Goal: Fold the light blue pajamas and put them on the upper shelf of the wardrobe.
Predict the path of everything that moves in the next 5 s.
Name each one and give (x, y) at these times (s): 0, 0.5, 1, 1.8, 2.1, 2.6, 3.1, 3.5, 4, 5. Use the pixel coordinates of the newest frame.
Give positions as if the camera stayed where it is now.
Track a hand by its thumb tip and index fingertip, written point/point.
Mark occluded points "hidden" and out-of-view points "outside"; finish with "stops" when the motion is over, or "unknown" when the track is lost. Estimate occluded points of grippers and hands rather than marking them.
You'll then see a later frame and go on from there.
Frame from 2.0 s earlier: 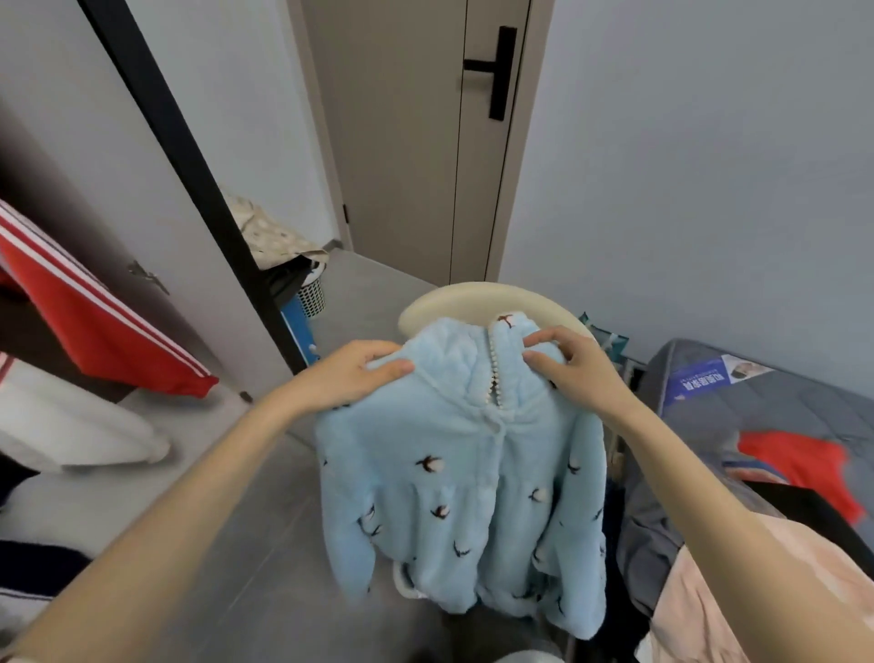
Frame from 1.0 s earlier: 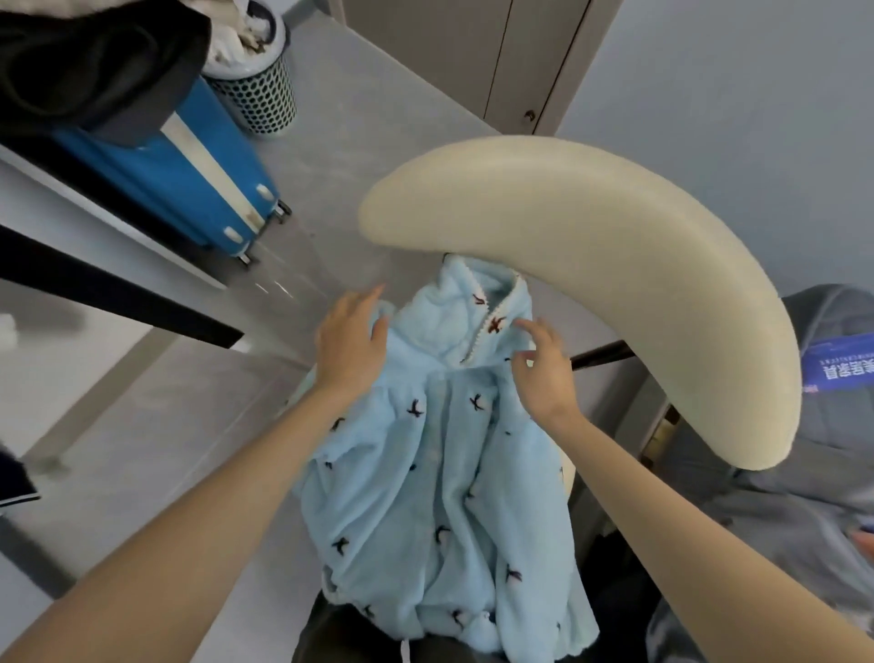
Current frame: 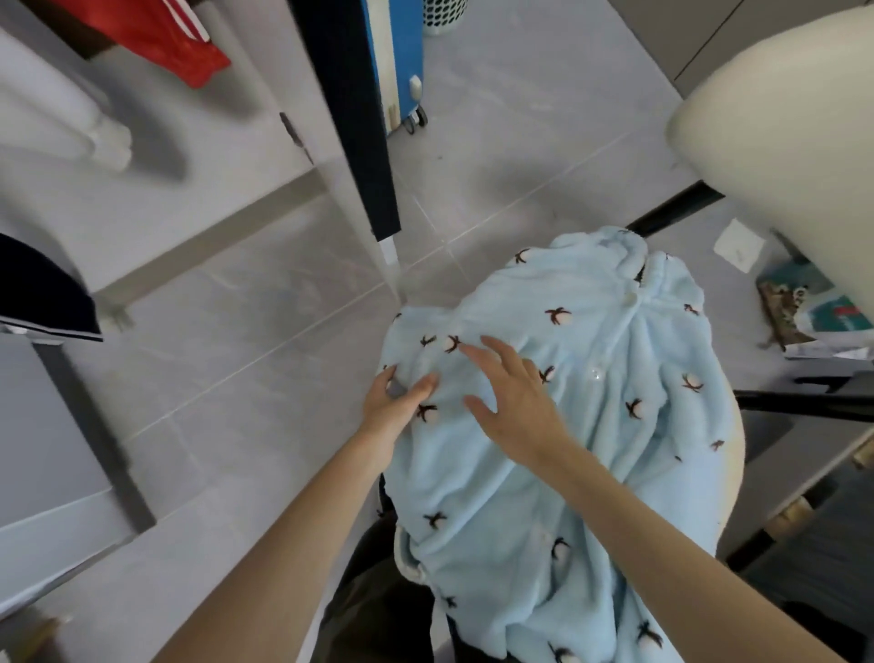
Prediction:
light blue fleece pajama top: (560, 451) (555, 450) (537, 447) (563, 456) (570, 452) (572, 468) (564, 468) (587, 462) (575, 470) (560, 444)
left hand: (439, 373)/(415, 368) (373, 365)/(378, 361) (309, 290)/(322, 267) (469, 428)/(484, 427) (500, 391)/(491, 397) (459, 364)/(472, 349) (459, 404)/(448, 370) (472, 375)/(465, 334) (455, 361)/(463, 365) (451, 375)/(421, 366)
right hand: (465, 393)/(461, 341) (471, 401)/(463, 395) (504, 378)/(485, 365) (529, 391)/(513, 343) (724, 422)/(735, 399) (657, 499)/(678, 496) (639, 417)/(637, 372) (764, 414)/(783, 397) (621, 389)/(613, 364) (562, 360)/(546, 323)

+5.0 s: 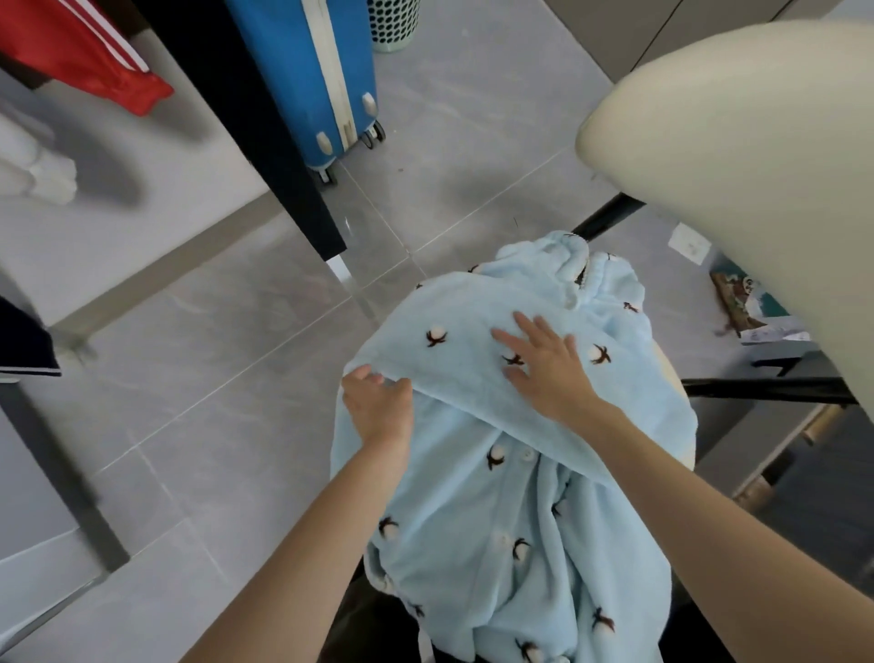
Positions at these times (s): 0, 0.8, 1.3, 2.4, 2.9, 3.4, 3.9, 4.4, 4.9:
light blue fleece pajama top: (512, 444) (531, 465) (598, 501) (544, 466) (532, 463) (531, 463) (527, 452) (517, 452) (522, 443)
left hand: (403, 386)/(375, 380) (626, 470)/(647, 438) (634, 466)/(654, 421) (557, 429)/(571, 403) (530, 424)/(548, 401) (415, 307)/(409, 323) (426, 297)/(426, 291) (485, 386)/(470, 351) (628, 492)/(660, 441)
right hand: (511, 363)/(494, 328) (631, 570)/(652, 561) outside (668, 487)/(679, 507) (643, 461)/(669, 469) (600, 370)/(592, 347) (596, 421)/(605, 366) (705, 423)/(731, 398) (761, 398)/(762, 412)

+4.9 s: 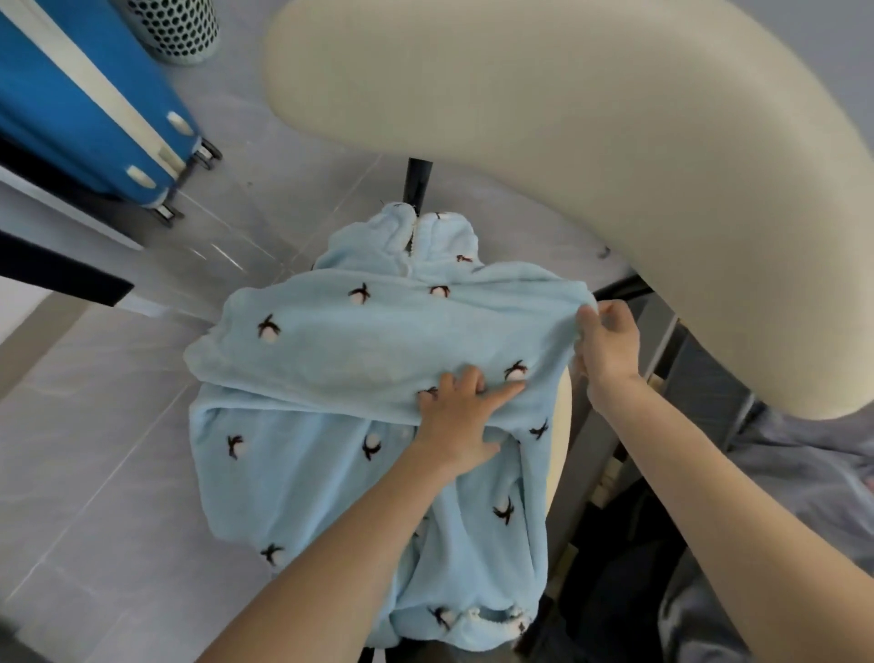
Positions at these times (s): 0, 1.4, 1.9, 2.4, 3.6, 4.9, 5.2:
light blue fleece pajama top: (389, 424) (390, 393) (383, 412) (388, 419) (420, 435) (413, 430) (409, 426)
left hand: (500, 435)/(517, 378) (361, 307)/(356, 273) (285, 228)/(295, 191) (345, 330)/(377, 244) (327, 340)/(379, 287) (384, 378)/(380, 333) (389, 327)/(373, 264)
right hand: (587, 310)/(587, 323) (430, 238)/(440, 238) (464, 334)/(417, 340) (434, 317)/(446, 258) (541, 350)/(516, 308) (449, 393)/(467, 345) (488, 354)/(499, 306)

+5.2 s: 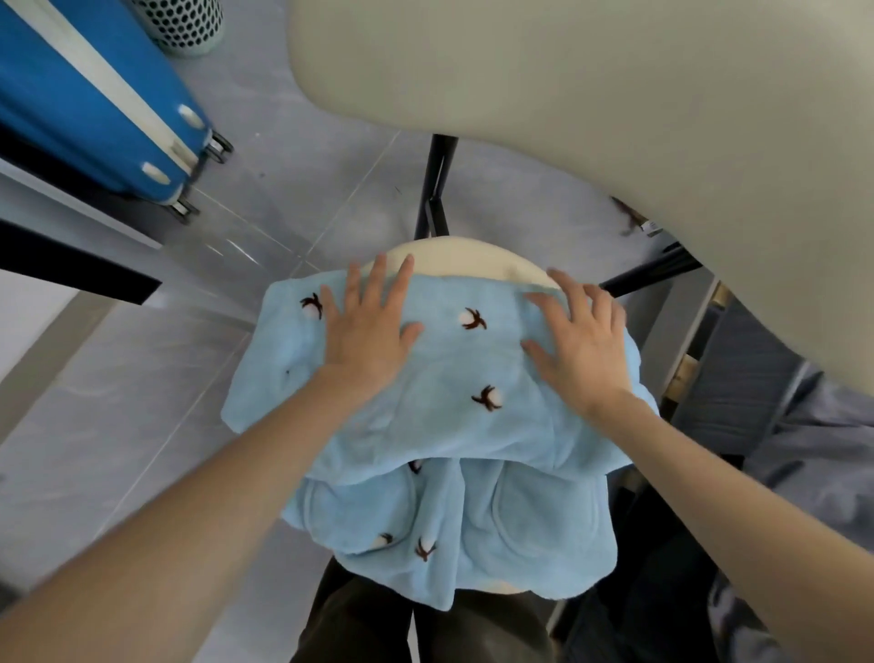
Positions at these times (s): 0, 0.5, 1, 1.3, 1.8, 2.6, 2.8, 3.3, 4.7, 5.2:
light blue fleece pajama top: (444, 417) (445, 428) (464, 354) (450, 422) (443, 426) (440, 431) (441, 429) (447, 445) (463, 428) (462, 431)
left hand: (420, 315)/(401, 251) (393, 335)/(389, 299) (342, 335)/(384, 281) (407, 468)/(379, 473) (388, 403)/(378, 352) (256, 337)/(253, 341) (236, 346)/(231, 344) (381, 458)/(410, 339) (464, 403)/(460, 352) (387, 400)/(397, 355)
right hand: (523, 340)/(533, 290) (511, 335)/(513, 304) (587, 350)/(568, 310) (515, 502)/(528, 485) (478, 415)/(487, 356) (400, 384)/(435, 330) (414, 384)/(458, 351) (493, 480)/(473, 363) (500, 396)/(518, 349) (443, 394)/(434, 344)

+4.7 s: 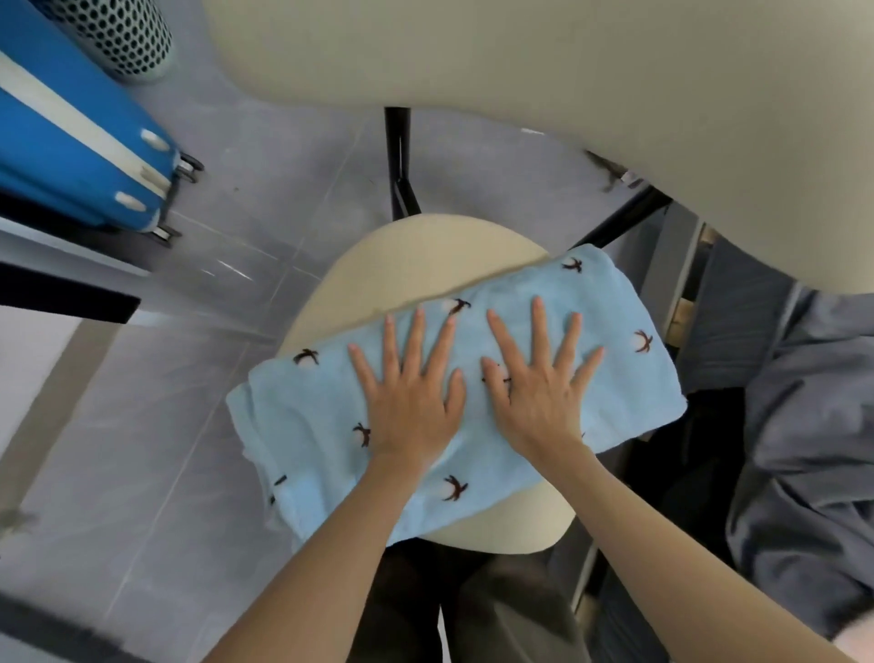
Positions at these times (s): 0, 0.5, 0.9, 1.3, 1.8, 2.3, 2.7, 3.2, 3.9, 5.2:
light blue fleece pajama top: (457, 396) (456, 398) (465, 391) (456, 394) (454, 393) (453, 401) (458, 412) (448, 412) outside hidden
left hand: (455, 372)/(445, 323) (380, 380)/(383, 335) (350, 387)/(340, 335) (345, 384)/(338, 341) (355, 354)/(345, 316) (474, 336)/(447, 284) (436, 353)/(399, 324) (426, 351)/(393, 311) outside/(197, 642) unknown
right hand: (489, 359)/(501, 310) (431, 365)/(416, 318) (407, 371)/(395, 327) (509, 335)/(516, 287) (543, 355)/(560, 311) (480, 422)/(572, 432) (490, 395)/(572, 358) (486, 373)/(534, 335) outside/(445, 491) unknown

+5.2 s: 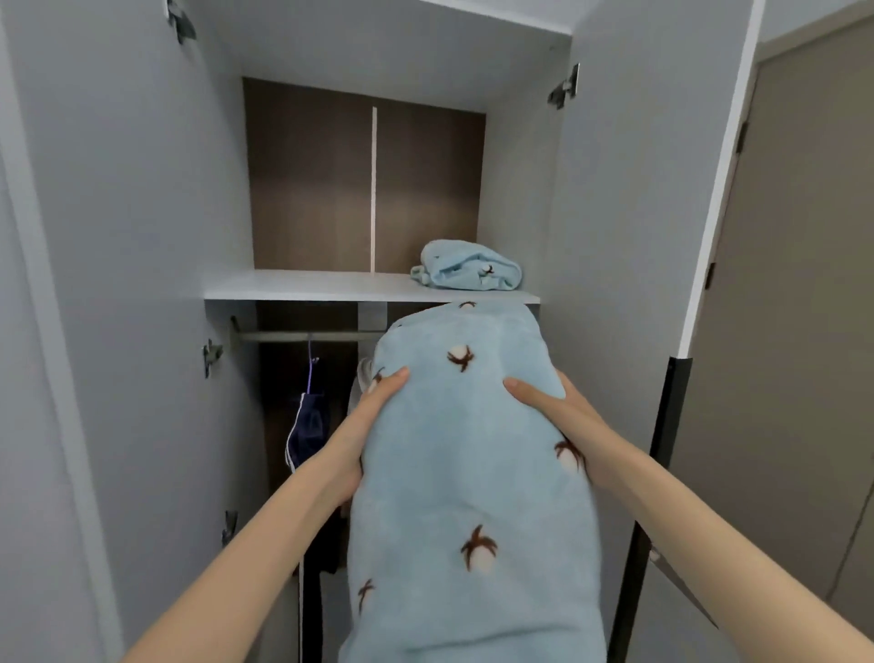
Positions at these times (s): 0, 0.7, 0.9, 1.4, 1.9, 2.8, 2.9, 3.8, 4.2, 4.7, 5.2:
light blue fleece pajama top: (471, 485) (382, 284) (360, 266) (345, 304) (360, 289) (360, 278) (360, 279) (344, 258) (339, 255) (327, 258) (326, 259)
left hand: (410, 374)/(418, 375) (333, 194)/(343, 203) (313, 187)/(317, 194) (297, 245)/(278, 252) (326, 261)/(306, 264) (359, 256)/(355, 269) (364, 259)/(358, 271) (372, 249)/(388, 257) (369, 257)/(358, 239) (372, 273)/(382, 245) (376, 276)/(377, 248)
right hand: (507, 382)/(514, 362) (393, 198)/(390, 203) (364, 188)/(364, 191) (333, 252)/(341, 255) (341, 262)/(338, 257) (387, 262)/(389, 264) (384, 269)/(386, 280) (395, 242)/(387, 242) (402, 283)/(402, 244) (390, 282)/(401, 250) (416, 285)/(405, 257)

